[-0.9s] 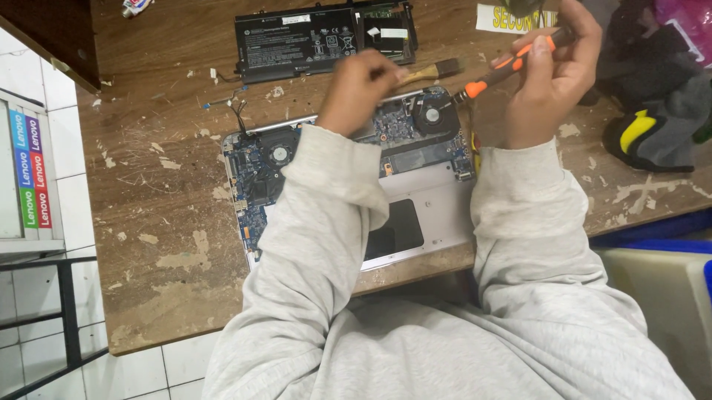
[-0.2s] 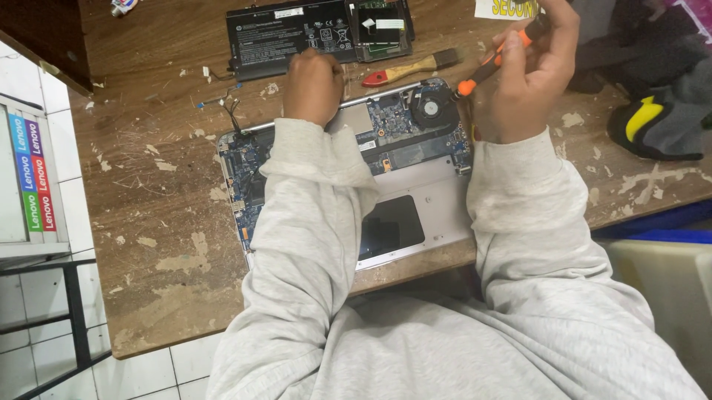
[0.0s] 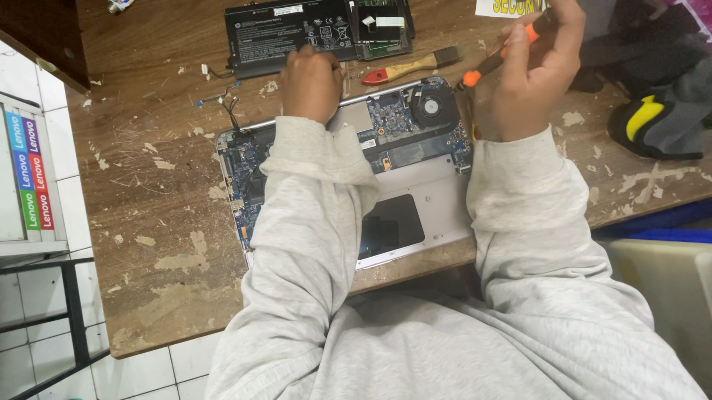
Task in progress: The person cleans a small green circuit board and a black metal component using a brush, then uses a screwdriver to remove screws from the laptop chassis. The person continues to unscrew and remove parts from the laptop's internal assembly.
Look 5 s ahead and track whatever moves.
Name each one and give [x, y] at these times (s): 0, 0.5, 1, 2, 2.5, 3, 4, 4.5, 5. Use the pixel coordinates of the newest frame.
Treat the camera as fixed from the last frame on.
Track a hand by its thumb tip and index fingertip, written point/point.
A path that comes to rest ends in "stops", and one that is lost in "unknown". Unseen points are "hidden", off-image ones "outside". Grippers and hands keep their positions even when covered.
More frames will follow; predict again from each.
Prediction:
orange and black screwdriver: [498, 57] [496, 54] [489, 58] [403, 109] [367, 143] [381, 184] stops
left hand: [341, 72]/[337, 70] [338, 71]/[334, 67] [339, 71]/[335, 66] [373, 111]/[385, 90] [375, 150]/[376, 111] [387, 188]/[391, 186] stops
right hand: [521, 29]/outside [518, 27]/[527, 3] [511, 28]/[517, 5] [404, 74]/[424, 50] [377, 106]/[380, 95] [407, 121]/[399, 118] stops

